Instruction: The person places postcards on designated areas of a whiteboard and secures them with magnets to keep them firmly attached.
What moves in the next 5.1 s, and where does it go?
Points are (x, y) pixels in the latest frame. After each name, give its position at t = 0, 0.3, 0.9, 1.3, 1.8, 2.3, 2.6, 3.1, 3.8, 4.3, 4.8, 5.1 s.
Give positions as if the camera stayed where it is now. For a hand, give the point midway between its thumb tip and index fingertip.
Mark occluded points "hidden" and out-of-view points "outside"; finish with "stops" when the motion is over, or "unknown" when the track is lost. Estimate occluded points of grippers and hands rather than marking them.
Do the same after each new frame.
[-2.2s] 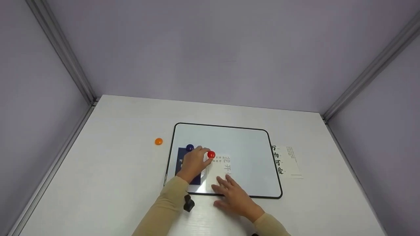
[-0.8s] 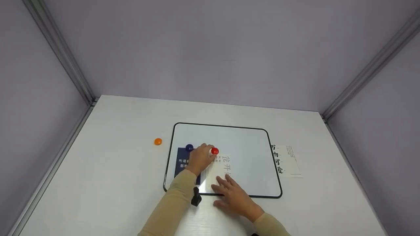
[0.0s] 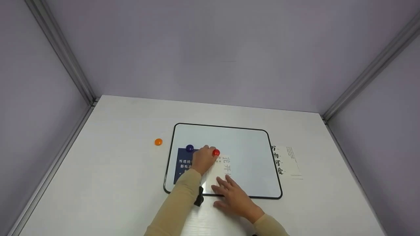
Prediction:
left hand: (217, 151) (217, 151) (217, 153) (218, 152) (218, 152) (218, 151) (219, 153) (219, 156) (215, 164) (208, 167) (200, 169) (198, 172)
right hand: (213, 193) (213, 193) (213, 193) (213, 193) (213, 193) (213, 193) (213, 193) (213, 193) (216, 191) (218, 190) (221, 190) (223, 189)

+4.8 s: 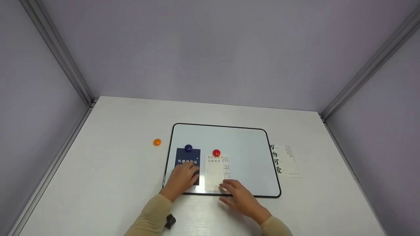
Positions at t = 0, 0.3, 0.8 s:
left hand: (199, 169) (197, 171) (192, 176)

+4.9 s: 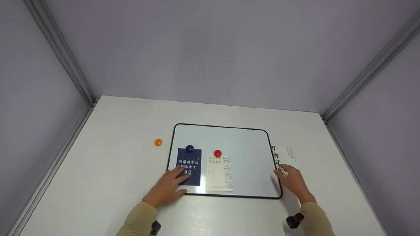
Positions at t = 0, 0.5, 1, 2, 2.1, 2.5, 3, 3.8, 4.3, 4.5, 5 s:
right hand: (276, 167) (284, 165) (291, 165) (298, 170) (298, 171) (295, 172) (296, 173) (301, 171) (302, 170) (301, 169) (296, 168)

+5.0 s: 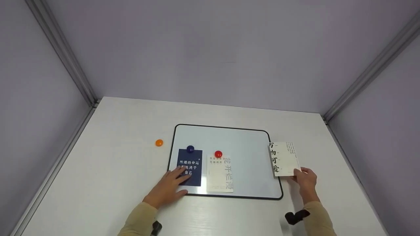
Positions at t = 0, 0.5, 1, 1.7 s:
white postcard with bold black calligraphy: (284, 159) (281, 159) (272, 162) (263, 166)
right hand: (297, 169) (292, 168) (285, 171) (276, 175)

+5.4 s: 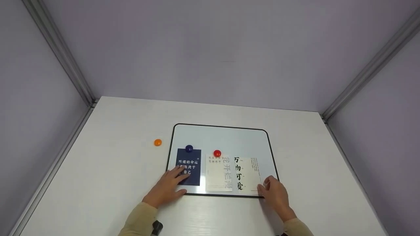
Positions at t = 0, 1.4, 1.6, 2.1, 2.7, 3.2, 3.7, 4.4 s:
left hand: (189, 180) (188, 180) (187, 179) (183, 174) (177, 168) (172, 163) (169, 159) (164, 156)
right hand: (261, 184) (244, 190) stops

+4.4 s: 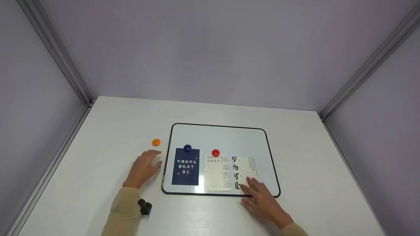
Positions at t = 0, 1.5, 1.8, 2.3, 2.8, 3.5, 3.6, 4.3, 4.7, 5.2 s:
orange round magnet: (156, 142) (156, 142) (156, 142) (156, 142) (156, 142) (158, 143) (158, 144) (166, 145) (168, 142) (173, 141)
left hand: (162, 156) (157, 145) (156, 143) (157, 142) (158, 142) (160, 143) (160, 143) (167, 144) (170, 142) (175, 141)

